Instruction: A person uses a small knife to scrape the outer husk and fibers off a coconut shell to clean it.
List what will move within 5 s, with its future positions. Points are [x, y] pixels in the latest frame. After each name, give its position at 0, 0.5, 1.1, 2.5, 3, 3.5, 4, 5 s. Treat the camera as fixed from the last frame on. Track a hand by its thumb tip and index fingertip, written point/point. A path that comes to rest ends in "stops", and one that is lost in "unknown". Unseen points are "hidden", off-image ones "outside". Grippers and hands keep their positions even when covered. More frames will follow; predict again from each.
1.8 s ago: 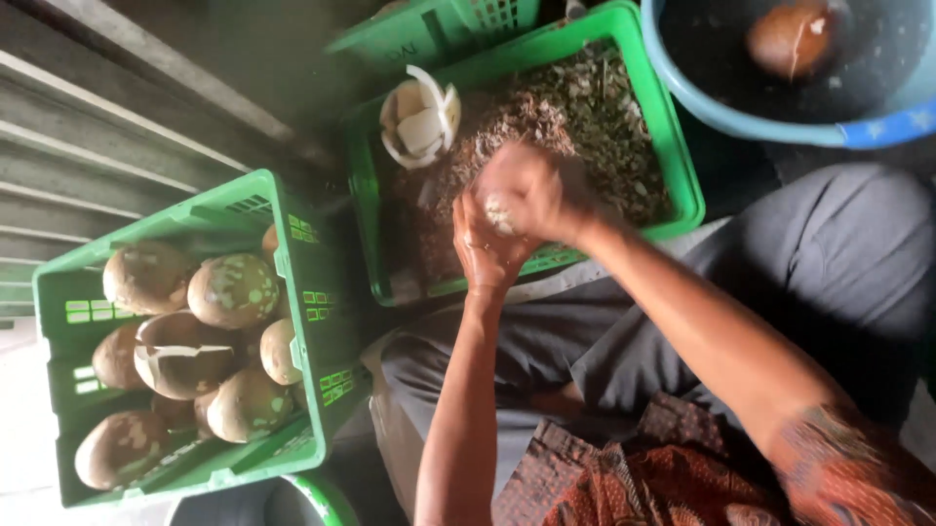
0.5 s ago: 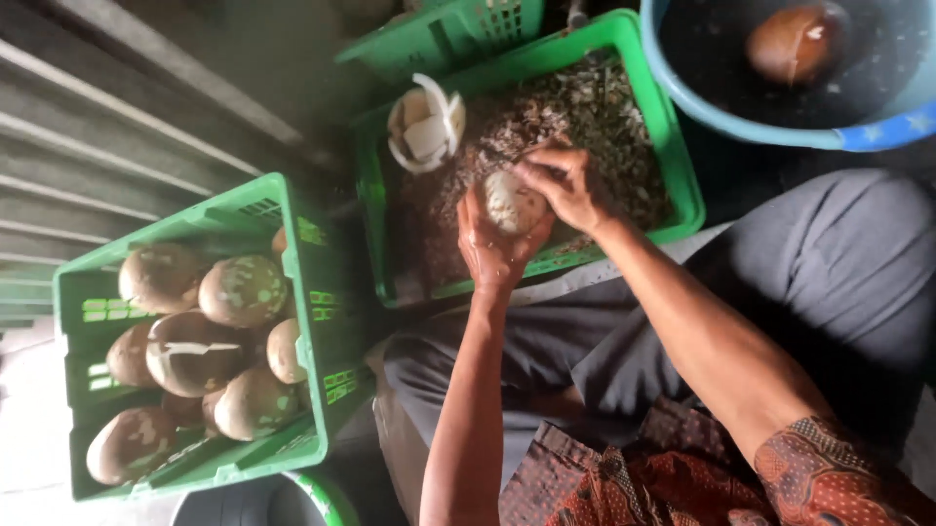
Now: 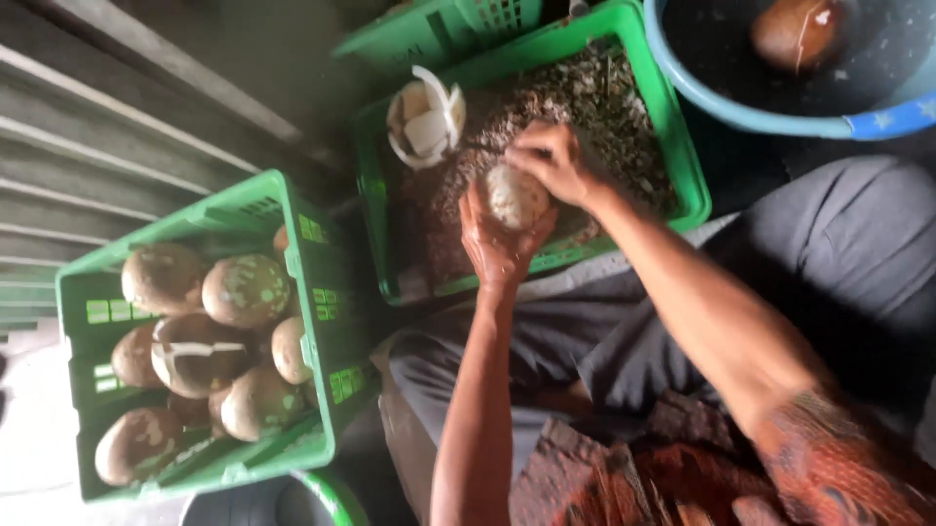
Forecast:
small dark knife: [502, 153] [547, 157] [506, 180] [506, 169] [509, 163] [512, 157] [514, 151] [558, 137]
left hand: [552, 228]/[482, 180] [547, 237]/[474, 168] [545, 230]/[484, 180] [549, 217]/[485, 183] [550, 227]/[496, 177] [553, 223]/[492, 178] [559, 218]/[488, 173] [552, 226]/[508, 163]
right hand: [504, 167]/[507, 170] [536, 167]/[535, 167] [518, 180]/[516, 179] [523, 173]/[519, 169] [515, 176]/[516, 170] [522, 184]/[522, 181] [516, 154]/[518, 149] [559, 146]/[559, 148]

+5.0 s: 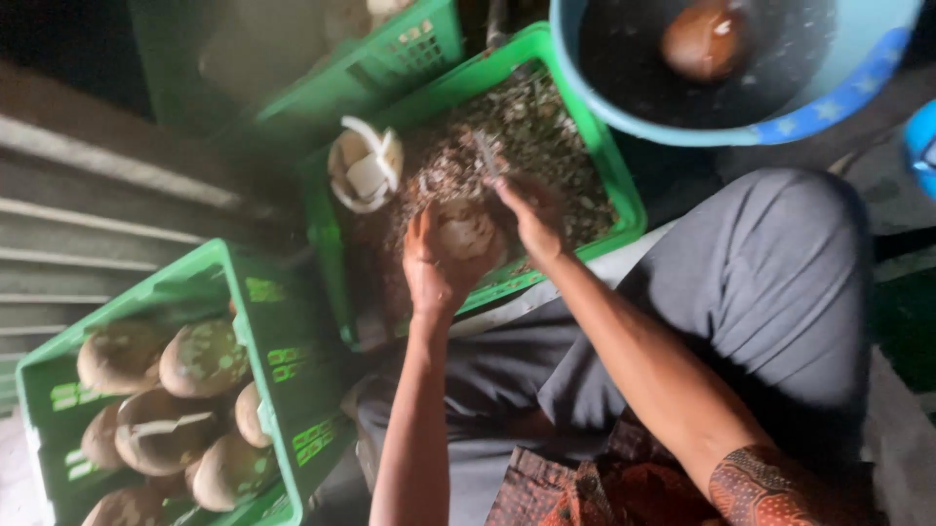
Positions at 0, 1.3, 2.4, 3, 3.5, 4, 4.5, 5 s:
pale peeled coconut: [465, 231] [461, 232] [463, 258] [450, 248] [457, 240] [463, 241] [464, 244] [469, 246]
small dark knife: [490, 164] [469, 189] [488, 104] [468, 180] [456, 224] [490, 187] [451, 207] [475, 213]
left hand: [495, 252]/[441, 197] [491, 251]/[437, 192] [424, 247]/[432, 236] [485, 266]/[426, 225] [488, 256]/[428, 225] [497, 268]/[419, 210] [500, 265]/[430, 216] [494, 271]/[428, 217]
right hand: [491, 173]/[494, 173] [481, 204]/[478, 208] [515, 128]/[519, 153] [434, 249]/[430, 248] [456, 235]/[460, 230] [502, 200]/[499, 189] [456, 217]/[457, 216] [474, 223]/[482, 218]

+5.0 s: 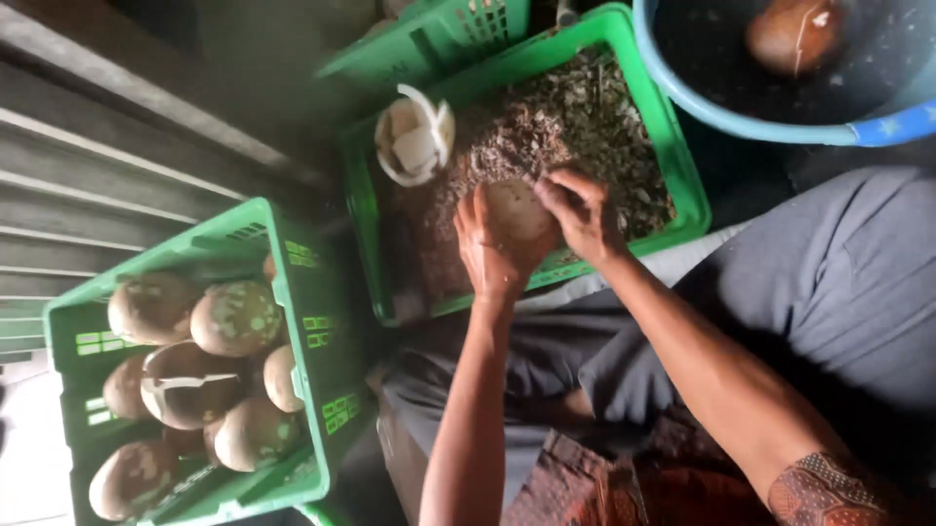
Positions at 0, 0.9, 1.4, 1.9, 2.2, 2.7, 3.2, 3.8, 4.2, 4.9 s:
pale peeled coconut: [516, 210] [522, 207] [516, 210] [522, 204] [525, 201] [522, 187] [517, 202] [521, 188] [515, 195] [523, 194]
small dark knife: [529, 174] [504, 166] [511, 165] [517, 161] [521, 159] [497, 164] [517, 177] [499, 157] [490, 177] [495, 156]
left hand: [540, 239]/[477, 175] [553, 231]/[496, 176] [546, 228]/[495, 180] [559, 229]/[496, 170] [558, 220]/[498, 166] [550, 217]/[498, 179] [553, 219]/[490, 171] [548, 219]/[494, 170] [553, 223]/[500, 178] [552, 221]/[500, 179]
right hand: [528, 185]/[536, 180] [503, 170]/[505, 168] [521, 181]/[521, 174] [519, 171]/[519, 166] [515, 166]/[517, 161] [503, 176]/[504, 174] [523, 186]/[518, 180] [507, 174]/[508, 167] [506, 185]/[509, 179] [511, 182]/[511, 177]

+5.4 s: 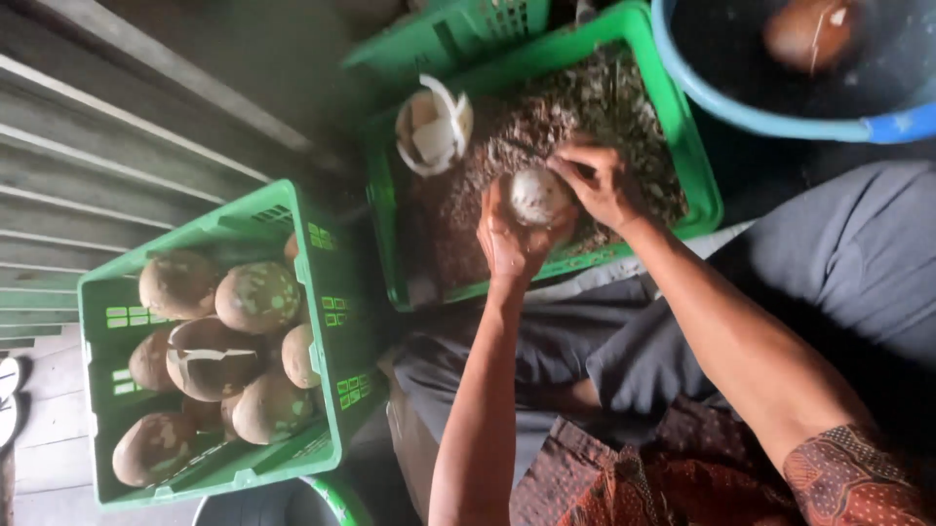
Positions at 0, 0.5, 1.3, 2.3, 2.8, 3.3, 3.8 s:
pale peeled coconut: [538, 196] [532, 200] [539, 195] [545, 185] [544, 187] [532, 196] [549, 179]
small dark knife: [540, 155] [565, 127] [564, 141] [532, 141] [547, 152] [525, 172] [559, 131]
left hand: [565, 209]/[511, 165] [559, 237]/[504, 149] [578, 235]/[509, 151] [575, 215]/[518, 160] [576, 208]/[516, 162] [569, 219]/[513, 159] [570, 208]/[518, 157]
right hand: [536, 158]/[539, 153] [575, 141]/[572, 140] [560, 150]/[559, 156] [533, 154]/[537, 158] [549, 158]/[546, 160] [531, 174]/[533, 178] [565, 144]/[565, 133]

